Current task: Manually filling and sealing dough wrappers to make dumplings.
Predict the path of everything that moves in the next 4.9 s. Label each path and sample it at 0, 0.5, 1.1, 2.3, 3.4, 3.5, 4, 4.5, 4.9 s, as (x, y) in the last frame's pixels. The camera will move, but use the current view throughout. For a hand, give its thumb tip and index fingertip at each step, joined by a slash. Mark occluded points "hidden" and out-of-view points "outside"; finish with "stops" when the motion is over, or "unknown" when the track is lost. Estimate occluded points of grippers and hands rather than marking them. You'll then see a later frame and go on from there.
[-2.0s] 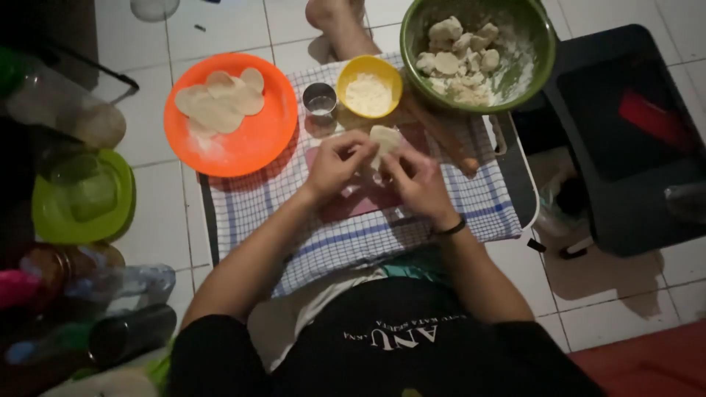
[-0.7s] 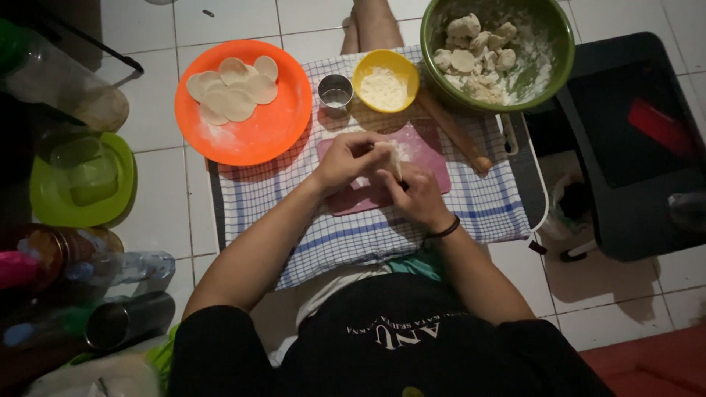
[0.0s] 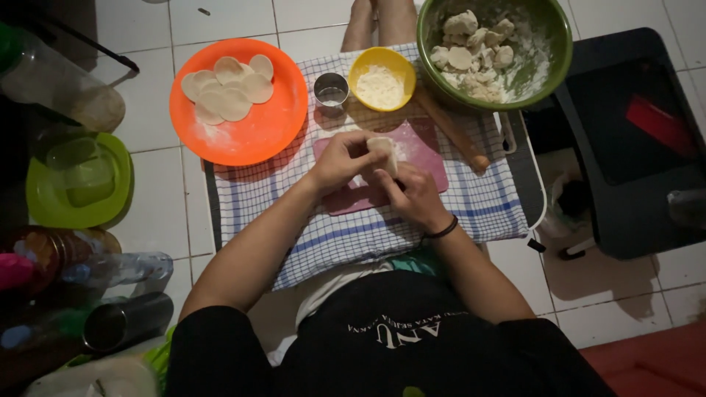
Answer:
flat round dough wrapper: (383, 154) (379, 162) (381, 157) (382, 157) (380, 165) stops

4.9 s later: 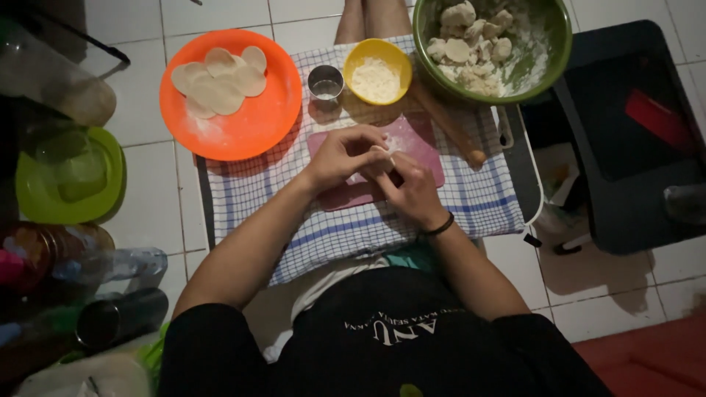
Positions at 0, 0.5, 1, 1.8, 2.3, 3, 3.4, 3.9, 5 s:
flat round dough wrapper: (381, 158) (377, 153) (374, 155) (380, 155) (380, 157) (381, 160) (382, 161) (385, 159) (398, 156)
left hand: (385, 156)/(384, 149) (383, 147)/(383, 140) (381, 149)/(382, 132) (382, 145)/(383, 135) (384, 147)/(388, 140) (379, 144)/(388, 142) (382, 149)/(390, 145) (384, 147)/(392, 143) (374, 140)/(389, 122)
right hand: (372, 171)/(381, 178) (369, 168)/(380, 176) (366, 172)/(390, 185) (368, 166)/(389, 181) (368, 170)/(385, 179) (371, 172)/(377, 168) (375, 172)/(382, 180) (372, 168)/(383, 185) (391, 164)/(393, 186)

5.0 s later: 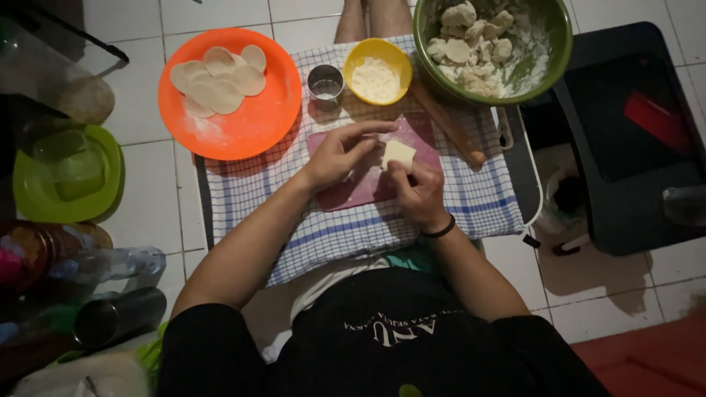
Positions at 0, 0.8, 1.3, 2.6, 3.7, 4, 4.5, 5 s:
flat round dough wrapper: (398, 156) (396, 133) (395, 145) (381, 162) (384, 154) (381, 155) (381, 154) (383, 161)
left hand: (374, 140)/(390, 122) (384, 155)/(387, 145) (384, 159)/(389, 149) (384, 153)/(387, 145) (385, 154)/(388, 145) (385, 148)/(386, 144) (384, 150)/(383, 150) (386, 154)/(384, 156)
right hand: (392, 164)/(393, 186) (402, 152)/(413, 129) (396, 153)/(419, 126) (380, 167)/(388, 186) (387, 152)/(387, 171) (386, 155)/(383, 165) (381, 157)/(381, 163) (382, 164)/(382, 162)

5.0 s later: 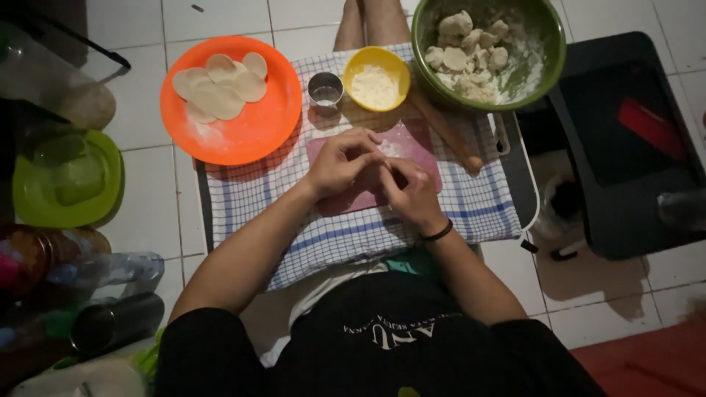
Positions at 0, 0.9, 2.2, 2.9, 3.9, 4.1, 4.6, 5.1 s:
left hand: (384, 159)/(381, 160) (381, 151)/(381, 149) (379, 154)/(374, 157) (382, 161)/(380, 155) (384, 165)/(379, 156) (383, 165)/(378, 160) (386, 176)/(383, 168) (382, 162)/(380, 153)
right hand: (379, 168)/(380, 166) (384, 159)/(383, 161) (386, 156)/(388, 159) (389, 162)/(390, 161) (388, 173)/(384, 169) (382, 172)/(379, 169) (379, 179)/(384, 187) (376, 171)/(382, 180)

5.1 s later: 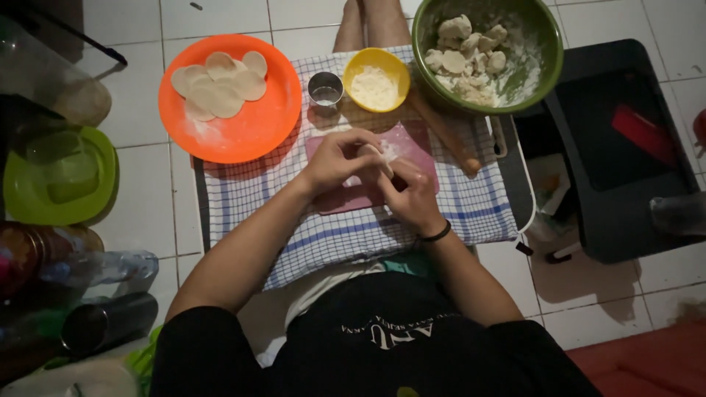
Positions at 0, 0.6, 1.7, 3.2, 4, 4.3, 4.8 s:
flat round dough wrapper: (377, 161) (371, 160) (383, 167) (379, 159) (377, 155) (380, 160) (385, 148)
left hand: (382, 163)/(380, 154) (381, 158)/(377, 154) (382, 163)/(380, 163) (387, 164)/(382, 160) (379, 148)/(376, 151) (384, 153)/(375, 164) (382, 177)/(383, 165)
right hand: (377, 172)/(382, 181) (375, 175)/(378, 176) (375, 176)/(381, 187) (389, 166)/(385, 167) (383, 174)/(394, 137) (384, 181)/(390, 149) (384, 164)/(388, 155)

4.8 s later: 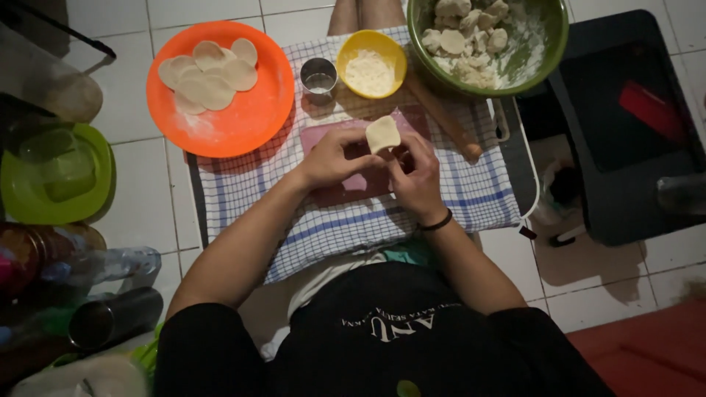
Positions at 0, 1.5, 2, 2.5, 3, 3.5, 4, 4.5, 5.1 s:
flat round dough wrapper: (383, 133) (388, 132) (388, 140) (387, 141) (382, 146) (385, 148) (389, 149) (389, 147) (381, 140)
left hand: (381, 164)/(381, 151) (378, 145)/(377, 140) (373, 144)/(377, 127) (379, 146)/(381, 133) (379, 147)/(382, 142) (381, 145)/(385, 152) (381, 141)/(390, 145) (384, 143)/(391, 147) (389, 155)/(389, 136)
right hand: (382, 151)/(385, 141) (383, 145)/(404, 117) (390, 144)/(394, 138) (386, 147)/(392, 148) (384, 147)/(383, 164) (387, 147)/(387, 166) (380, 151)/(379, 170) (389, 149)/(386, 170) (390, 142)/(388, 163)

